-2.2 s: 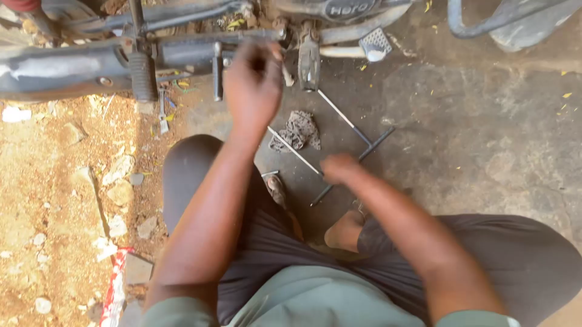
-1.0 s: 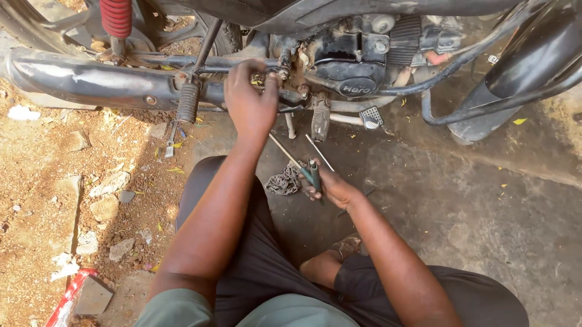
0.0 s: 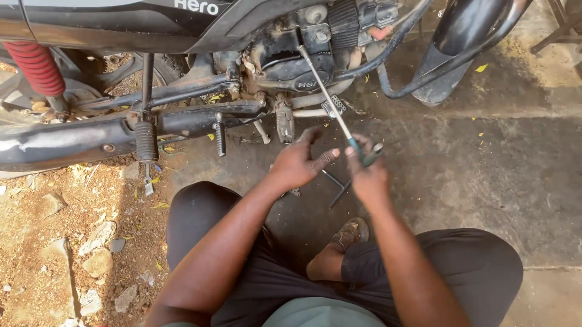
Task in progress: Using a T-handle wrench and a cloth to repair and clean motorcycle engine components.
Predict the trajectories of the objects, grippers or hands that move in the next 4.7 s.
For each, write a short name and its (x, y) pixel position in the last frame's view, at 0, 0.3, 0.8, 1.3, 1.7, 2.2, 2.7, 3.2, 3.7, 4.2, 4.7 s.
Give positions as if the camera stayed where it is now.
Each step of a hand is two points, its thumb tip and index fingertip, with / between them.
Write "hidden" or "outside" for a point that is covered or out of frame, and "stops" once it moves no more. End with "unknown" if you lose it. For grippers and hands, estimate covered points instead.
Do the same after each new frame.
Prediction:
teal T-handle wrench: (334, 109) (321, 117) (321, 117) (328, 118) (324, 118) (322, 117) (316, 120) (315, 115) (311, 119) stops
left hand: (336, 154)/(316, 126) (332, 148)/(314, 120) (380, 171)/(355, 177) (337, 171)/(326, 166) (337, 140)/(338, 150) (329, 134)/(335, 143) (321, 130)/(325, 139) (318, 122)/(323, 130) (317, 126)/(323, 132) (317, 121)/(324, 128) (312, 118)/(319, 127)
right hand: (350, 150)/(354, 137) (331, 155)/(321, 145) (349, 158)/(325, 151) (357, 168)/(349, 137) (337, 171)/(390, 134) (320, 229)/(315, 213) (350, 182)/(366, 159) (337, 196)/(340, 187) (358, 182)/(365, 163) (337, 205)/(338, 192) (307, 225)/(302, 212)

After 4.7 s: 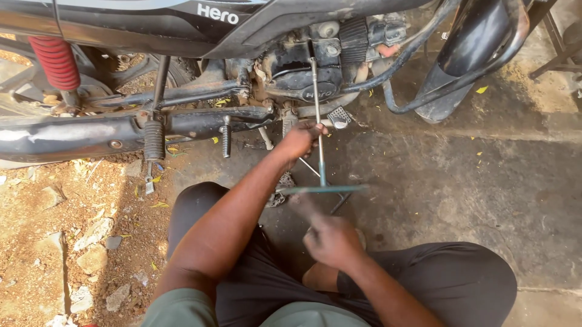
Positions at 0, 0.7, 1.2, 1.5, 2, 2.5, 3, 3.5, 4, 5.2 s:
teal T-handle wrench: (319, 127) (319, 128) (325, 129) (334, 123) (322, 126) (321, 124) (317, 127) (315, 138) (309, 199) (328, 209)
patterned cloth rag: (281, 189) (281, 189) (281, 189) (281, 189) (281, 189) (281, 189) (281, 189) (281, 189) (281, 189) (337, 180)
long metal bolt: hidden hidden hidden hidden hidden hidden hidden (312, 61) (317, 49) (374, 167)
left hand: (320, 126)/(326, 135) (319, 122)/(325, 131) (330, 140)/(330, 146) (344, 149)/(344, 158) (326, 135)/(329, 144) (323, 128)/(329, 136) (320, 129)/(326, 138) (325, 146)/(321, 156) (302, 211)/(301, 213) (328, 179)/(331, 170)
right hand: (312, 231)/(307, 217) (356, 197)/(371, 180) (352, 186)/(347, 177) (355, 182)/(356, 168) (349, 190)/(366, 178) (310, 249)/(303, 233) (350, 195)/(357, 174) (392, 138)/(409, 119) (309, 71)/(319, 55) (385, 167)/(382, 161)

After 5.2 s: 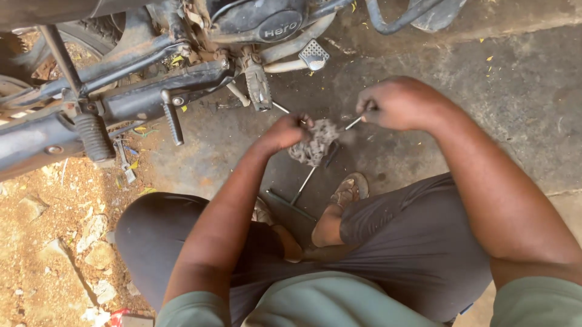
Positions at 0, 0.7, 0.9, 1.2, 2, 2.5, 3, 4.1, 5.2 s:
patterned cloth rag: (315, 143) (305, 162) (298, 150) (282, 145) (294, 178) (289, 171) (289, 176) (286, 172) (303, 170)
long metal bolt: (355, 122) (327, 126) (324, 127) (320, 130) (317, 136) (316, 132) (322, 132) (317, 131) (316, 133)
left hand: (308, 138)/(311, 127) (303, 152)/(297, 118) (296, 148)/(293, 116) (269, 113)/(267, 116) (311, 138)/(303, 134) (302, 132)/(296, 114) (303, 134)/(302, 126) (297, 132)/(296, 127) (296, 135)/(296, 131)
right hand: (367, 122)/(363, 113) (323, 132)/(327, 122) (321, 128)/(329, 139) (331, 129)/(337, 135) (319, 141)/(317, 142) (323, 136)/(321, 146) (322, 138)/(326, 130) (320, 139)/(320, 130) (320, 142)/(325, 133)

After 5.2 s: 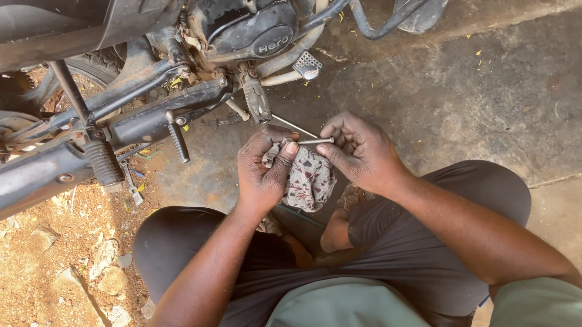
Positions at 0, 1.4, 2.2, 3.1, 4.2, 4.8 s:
patterned cloth rag: (304, 175) (303, 177) (303, 176) (286, 161) (304, 164) (302, 162)
left hand: (294, 144)/(294, 140) (293, 145)/(291, 143) (293, 145)/(292, 143) (273, 131)/(272, 134) (301, 146)/(294, 138) (301, 147)/(295, 139)

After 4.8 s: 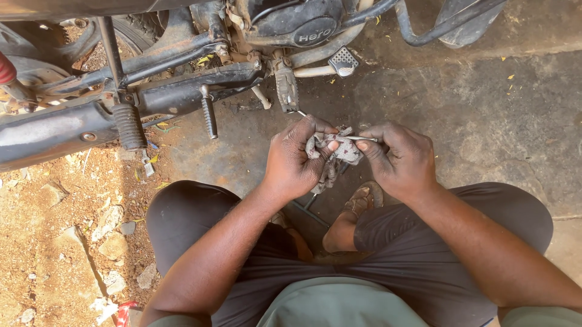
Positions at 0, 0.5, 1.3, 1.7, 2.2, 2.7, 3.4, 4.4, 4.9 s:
patterned cloth rag: (335, 155) (336, 156) (338, 159) (338, 158) (335, 156) (339, 159) (341, 158) (340, 155) (314, 138)
long metal bolt: (358, 138) (355, 137) (358, 142) (354, 141) (357, 139) (357, 140) (358, 140) (359, 137) (371, 120)
left hand: (336, 141)/(331, 131) (334, 142)/(328, 132) (339, 145)/(332, 135) (340, 145)/(332, 137) (337, 142)/(328, 133) (340, 146)/(332, 137) (343, 148)/(334, 137) (342, 145)/(333, 134) (272, 101)/(289, 104)
right hand: (360, 140)/(366, 136) (369, 138)/(371, 140) (368, 141)/(370, 152) (362, 142)/(368, 147) (364, 146)/(372, 143) (371, 139)/(373, 156) (372, 137)/(372, 150) (381, 131)/(376, 152) (398, 118)/(388, 138)

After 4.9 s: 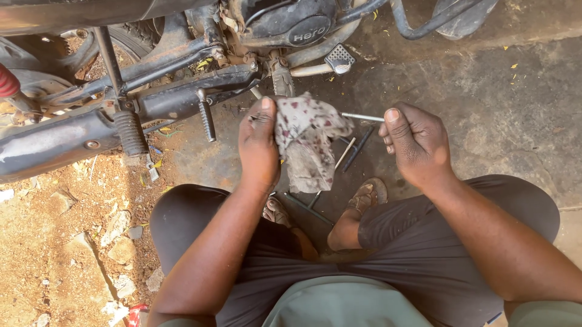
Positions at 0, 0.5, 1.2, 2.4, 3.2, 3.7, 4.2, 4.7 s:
patterned cloth rag: (307, 138) (321, 163) (322, 164) (395, 141) (367, 152) (405, 140) (369, 163) (393, 145)
long metal bolt: (364, 117) (350, 135) (349, 135) (297, 101) (333, 122) (354, 135) (357, 150) (355, 149)
left hand: (263, 102)/(280, 105) (331, 139)/(325, 131) (328, 135)/(324, 133) (292, 109)/(303, 121) (350, 148)/(351, 147) (344, 146)/(344, 150) (348, 157)/(346, 159) (345, 158)/(339, 157)
right hand: (389, 114)/(382, 135) (353, 138)/(358, 134) (357, 139)/(362, 134) (424, 108)/(421, 115) (364, 147)/(358, 129) (414, 105)/(420, 100) (366, 141)/(376, 125) (394, 106)/(395, 111)

